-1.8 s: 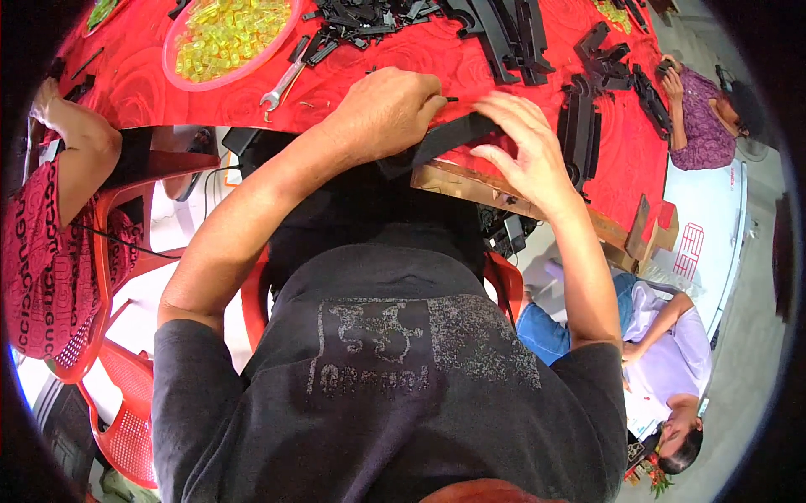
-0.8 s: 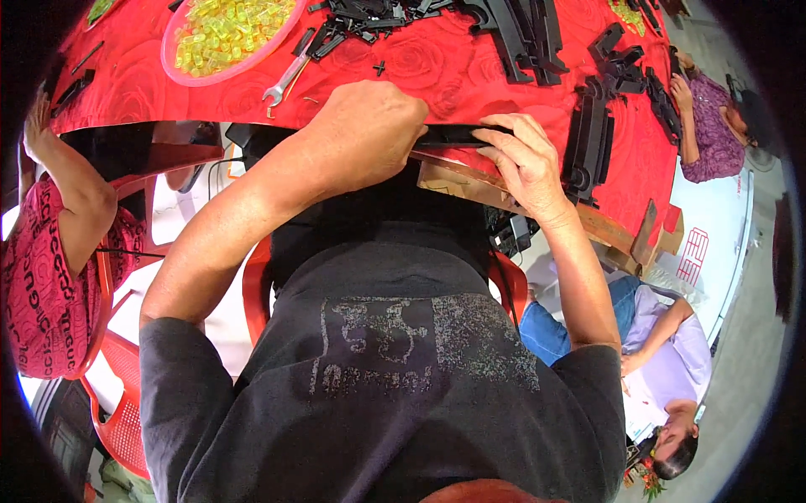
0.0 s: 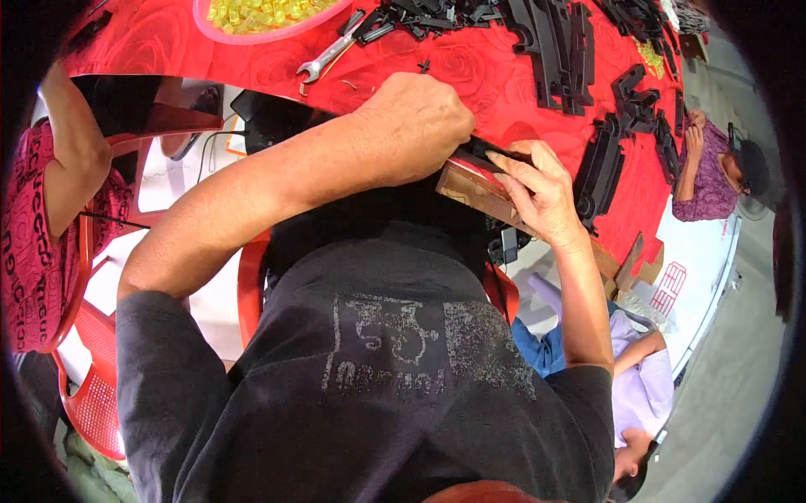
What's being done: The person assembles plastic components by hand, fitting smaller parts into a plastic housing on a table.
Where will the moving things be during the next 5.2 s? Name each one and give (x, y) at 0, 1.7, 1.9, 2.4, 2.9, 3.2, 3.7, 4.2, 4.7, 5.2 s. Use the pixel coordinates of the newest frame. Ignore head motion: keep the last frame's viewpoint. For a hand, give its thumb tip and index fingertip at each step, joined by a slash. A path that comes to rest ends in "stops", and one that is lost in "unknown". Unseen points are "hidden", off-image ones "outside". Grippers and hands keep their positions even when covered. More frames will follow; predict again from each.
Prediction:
long black plastic housing: (480, 152) (485, 154) (489, 154) (484, 151) (482, 152) (479, 151) (485, 154) (482, 153) (479, 153) (465, 140)
left hand: (449, 140)/(439, 132) (444, 140)/(444, 128) (445, 140)/(449, 130) (446, 139)/(448, 129) (460, 143)/(445, 128) (455, 142)/(443, 129) (447, 143)/(451, 131) (452, 141)/(452, 131) (452, 141)/(452, 131) (425, 80)/(399, 79)
right hand: (506, 177)/(494, 155) (501, 174)/(492, 156) (500, 174)/(493, 157) (499, 174)/(493, 159) (498, 175)/(492, 159) (497, 175)/(490, 158) (498, 172)/(492, 156) (501, 173)/(489, 153) (503, 174)/(491, 151) (498, 174)/(481, 144)

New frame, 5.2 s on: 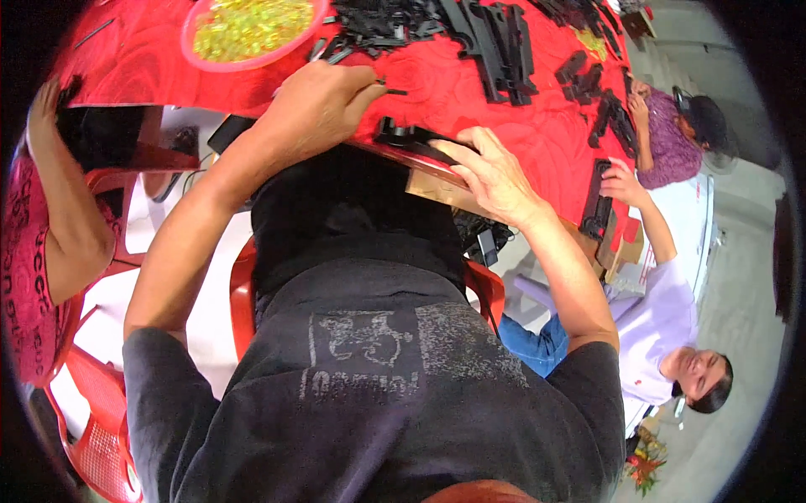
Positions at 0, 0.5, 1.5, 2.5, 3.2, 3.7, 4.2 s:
long black plastic housing: (424, 141) (530, 144) (518, 41) hidden hidden hidden hidden
thin black metal rod tool: (392, 91) (410, 82) (402, 76) (382, 68) stops
left hand: (381, 89)/(359, 93) (381, 90)/(364, 96) (387, 93)/(365, 97) (363, 67)/(354, 59) (292, 24)/(280, 20) (294, 23)/(281, 19) (420, 98)/(429, 92)
right hand: (459, 168)/(439, 142) (537, 178)/(542, 155) (505, 66)/(532, 51) (483, 156)/(479, 138) (462, 158)/(465, 145) (460, 158)/(465, 147) (463, 162)/(467, 152)

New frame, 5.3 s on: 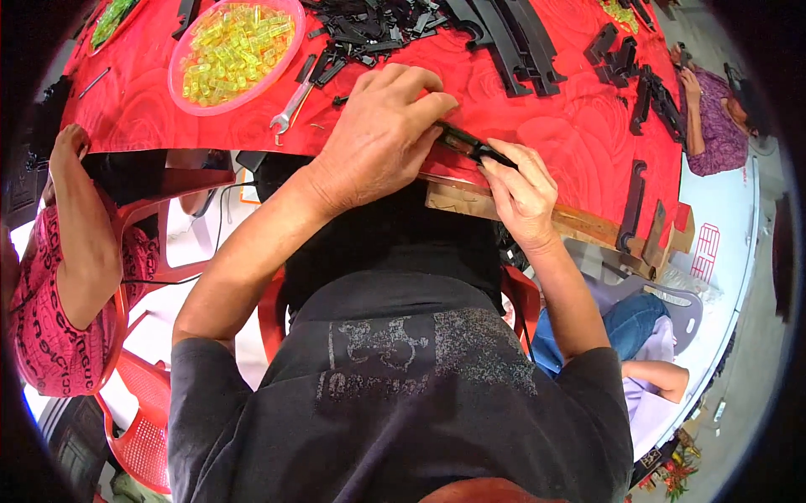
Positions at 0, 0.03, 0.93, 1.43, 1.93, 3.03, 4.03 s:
long black plastic housing: (463, 142) (463, 141) (462, 141) (465, 141) (476, 143) stops
left hand: (434, 129)/(450, 106) (435, 128)/(450, 102) (431, 148)/(445, 123) (442, 144)/(442, 125) (450, 146)/(447, 128) stops
right hand: (489, 168)/(491, 160) (489, 168)/(491, 161) (464, 175)/(469, 137) (469, 174)/(464, 135) (474, 179)/(466, 137) (472, 178)/(461, 135) (469, 178)/(459, 140)

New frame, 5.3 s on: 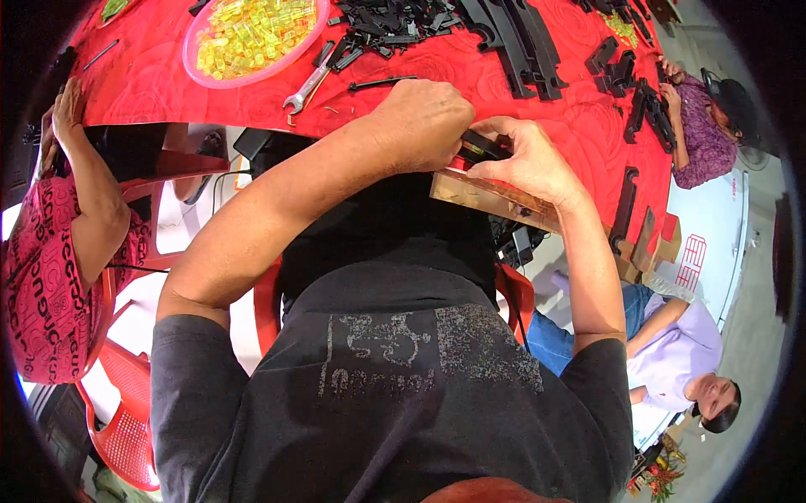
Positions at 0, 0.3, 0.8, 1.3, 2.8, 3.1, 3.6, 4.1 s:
long black plastic housing: (479, 145) (473, 136) (473, 134) (473, 137) (467, 129) (462, 126) (469, 129) (485, 154)
small black plastic part: hidden hidden hidden hidden hidden hidden (456, 53) (469, 140)
left hand: (445, 137)/(443, 124) (445, 134)/(450, 107) (458, 135)/(458, 115) (460, 138)/(461, 121) (422, 38)/(411, 32) (407, 32)/(400, 32) (438, 51)/(430, 46) (468, 129)/(474, 120)
right hand: (475, 174)/(469, 141) (482, 174)/(473, 138) (487, 151)/(480, 135) (492, 151)/(486, 135) (497, 152)/(486, 135) (493, 145)/(482, 128) (508, 164)/(494, 134) (499, 180)/(494, 143)

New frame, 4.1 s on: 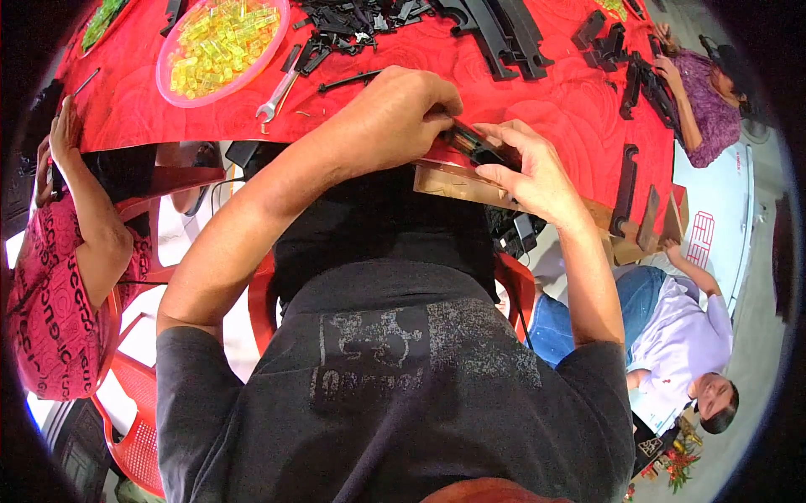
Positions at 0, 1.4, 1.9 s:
left hand: (446, 118)/(452, 108) (456, 137)/(454, 128) (462, 141)/(457, 128)

